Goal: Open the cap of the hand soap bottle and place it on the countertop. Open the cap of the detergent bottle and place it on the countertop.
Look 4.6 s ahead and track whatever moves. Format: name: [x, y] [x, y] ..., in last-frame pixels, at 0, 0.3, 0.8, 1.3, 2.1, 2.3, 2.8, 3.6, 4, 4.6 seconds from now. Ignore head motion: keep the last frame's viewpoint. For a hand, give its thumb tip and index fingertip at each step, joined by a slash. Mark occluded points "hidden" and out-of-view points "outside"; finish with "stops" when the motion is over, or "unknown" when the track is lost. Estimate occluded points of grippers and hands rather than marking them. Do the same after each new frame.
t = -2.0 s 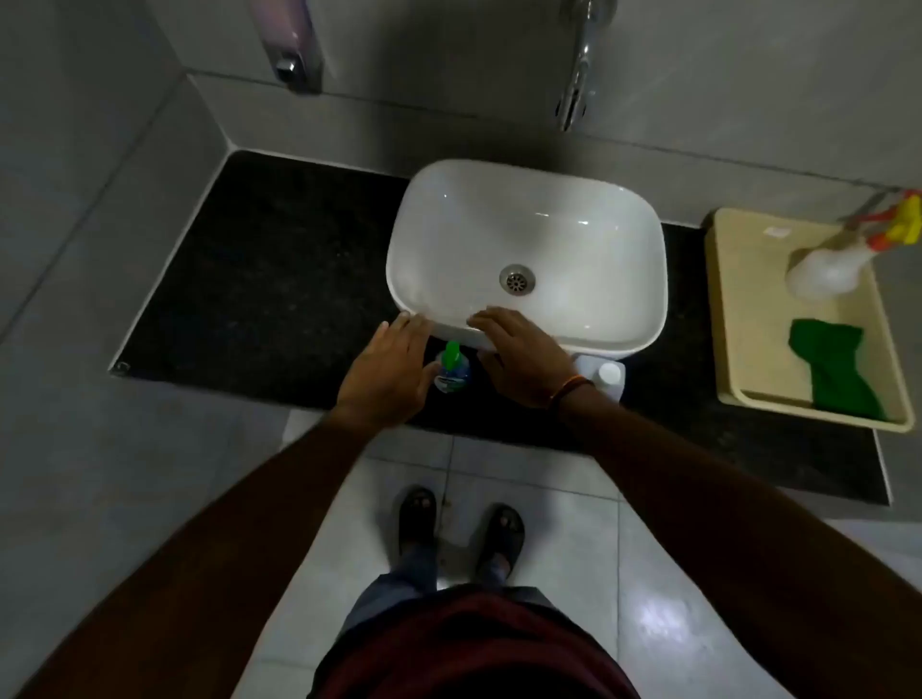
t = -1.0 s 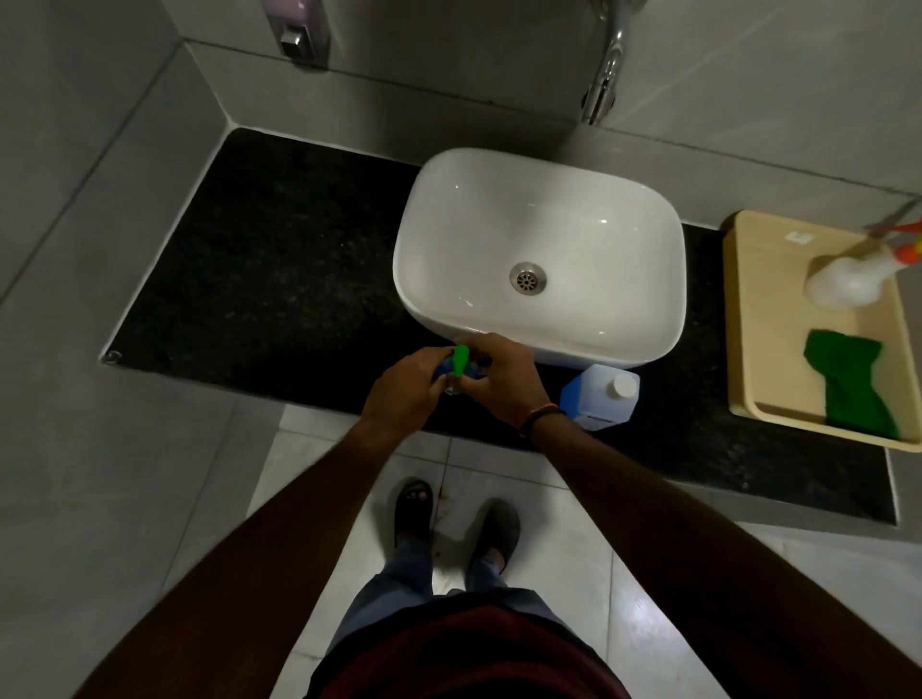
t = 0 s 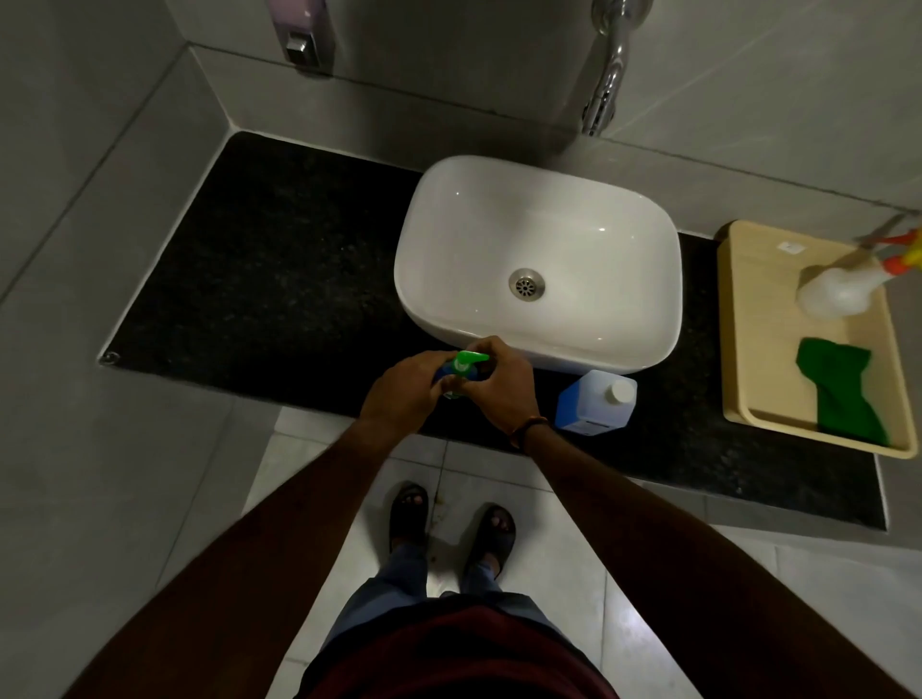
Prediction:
green pump nozzle with tube: [465, 362] [464, 357] [461, 366] [467, 365] [485, 298] [508, 291] [493, 381] [497, 389] stops
left hand: [456, 376]/[459, 354] [454, 376]/[459, 355] [449, 378]/[454, 361] [450, 379]/[456, 356] [456, 381]/[455, 355] [455, 381]/[453, 352] [454, 383]/[453, 352] [424, 462]/[404, 433] [531, 446]/[522, 415] [595, 416]/[580, 374]
right hand: [447, 383]/[469, 356] [448, 373]/[469, 354] [449, 380]/[456, 352] [447, 383]/[458, 358] [471, 317]/[490, 296] [500, 309]/[513, 287] [489, 394]/[495, 386] [499, 438]/[514, 418] [595, 460]/[619, 435] [593, 428]/[620, 384]

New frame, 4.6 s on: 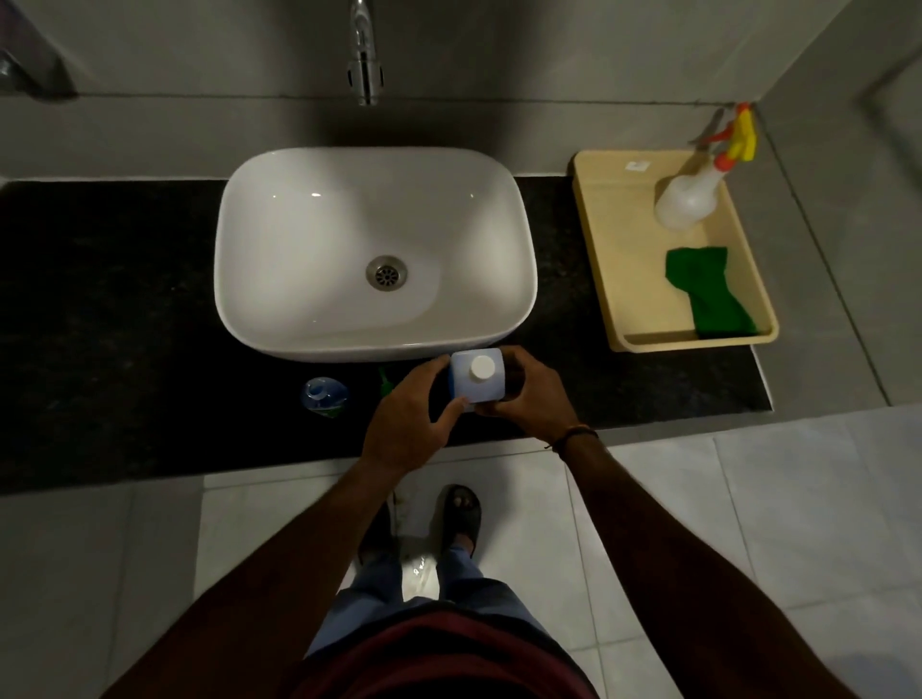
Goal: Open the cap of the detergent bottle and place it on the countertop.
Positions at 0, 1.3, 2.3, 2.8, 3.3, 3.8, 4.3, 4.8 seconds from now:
small white screw cap: [483, 368] hidden hidden hidden hidden [469, 339] [433, 401] [429, 403]
left hand: [465, 397]/[445, 357] [492, 382]/[503, 353] [488, 384]/[507, 342] [492, 380]/[506, 351] [504, 394]/[510, 345] [489, 346]/[463, 337] [425, 402]/[425, 401] [434, 416]/[432, 406]

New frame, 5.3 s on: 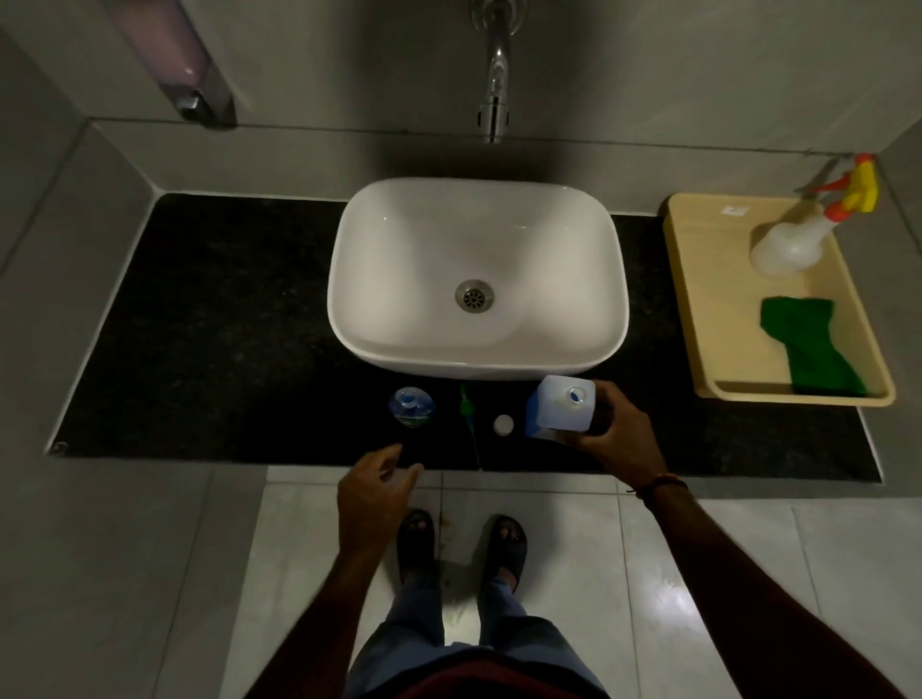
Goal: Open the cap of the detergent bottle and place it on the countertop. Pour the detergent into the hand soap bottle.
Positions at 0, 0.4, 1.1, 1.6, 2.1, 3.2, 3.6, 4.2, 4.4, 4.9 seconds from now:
small clear blue hand soap bottle: [412, 406] [411, 406] [434, 402] [456, 367] [458, 372] [458, 362] [456, 357] [456, 352] [456, 351] [457, 344]
translucent square detergent bottle: [560, 408] [559, 407] [557, 389] [549, 338] [554, 337] [558, 320] [556, 315] [555, 309] [555, 309] [554, 302]
left hand: [419, 471]/[400, 450] [416, 441]/[402, 390] [447, 421]/[437, 381] [470, 380]/[451, 331] [476, 387]/[455, 333] [477, 375]/[452, 328] [475, 370]/[449, 323] [474, 366]/[449, 319] stops
right hand: [555, 437]/[576, 388] [549, 436]/[571, 388] [542, 419]/[576, 371] [541, 372]/[571, 300] [554, 378]/[575, 299] [565, 370]/[571, 280] [563, 363]/[568, 275] [560, 359]/[565, 269] [560, 359]/[564, 268] [560, 351]/[565, 262]

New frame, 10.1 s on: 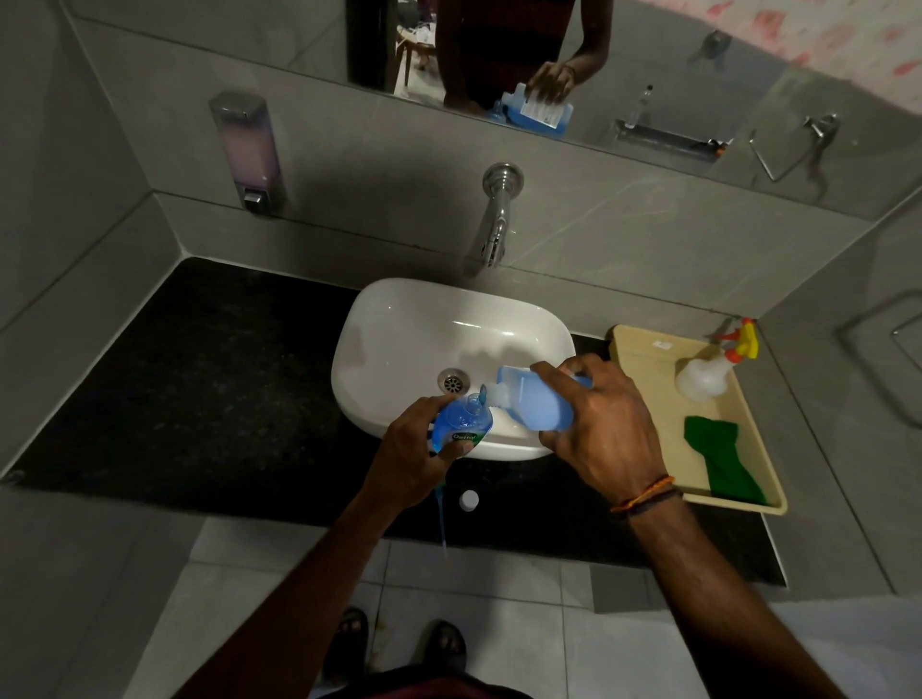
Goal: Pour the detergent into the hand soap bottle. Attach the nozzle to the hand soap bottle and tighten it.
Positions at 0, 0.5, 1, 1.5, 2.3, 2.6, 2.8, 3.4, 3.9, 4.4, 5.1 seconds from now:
small clear blue hand soap bottle: [461, 422] [462, 424] [452, 426] [386, 463] [377, 474] stops
green pump nozzle with tube: [439, 491] [439, 491] [439, 491] [439, 491] [439, 491] [439, 491] [439, 491] [439, 491] [439, 491] [428, 479] [417, 402]
translucent square detergent bottle: [537, 399] [539, 402] [536, 414] [529, 478] [539, 489] stops
left hand: [472, 436]/[455, 399] [474, 438]/[457, 400] [462, 443]/[445, 403] [390, 488]/[384, 447] [378, 501]/[378, 464] [377, 505]/[375, 465] [377, 505]/[374, 464] [376, 511]/[369, 467] [378, 506]/[368, 460] [381, 499]/[375, 460] [382, 498]/[377, 462]
right hand: [542, 438]/[547, 367] [543, 440]/[547, 367] [522, 450]/[546, 387] [525, 506]/[539, 451] [536, 515]/[549, 470] [538, 517]/[550, 472] [537, 517]/[549, 468] [530, 552]/[567, 512] [420, 502]/[431, 481] [421, 487]/[426, 470] [404, 413]/[416, 396]

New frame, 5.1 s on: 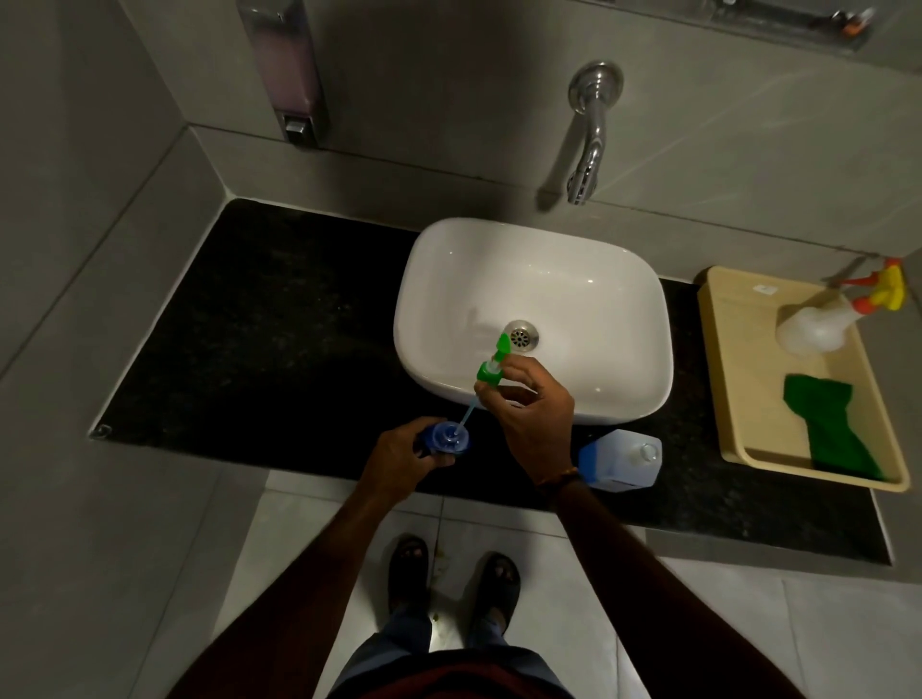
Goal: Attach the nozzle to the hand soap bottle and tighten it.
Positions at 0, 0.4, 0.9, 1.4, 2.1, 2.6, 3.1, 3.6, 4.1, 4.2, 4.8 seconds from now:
green pump nozzle with tube: [491, 369] [459, 411] [453, 424] [455, 428] [450, 431] [451, 425] stops
right hand: [481, 385]/[494, 365] [451, 430]/[458, 406] [442, 443]/[452, 423] [446, 443]/[452, 410] [449, 444]/[455, 420] [446, 441]/[450, 416] [442, 441]/[456, 420] [441, 437]/[452, 426] [443, 447]/[456, 417] [440, 447]/[459, 403] [443, 423]/[443, 412]

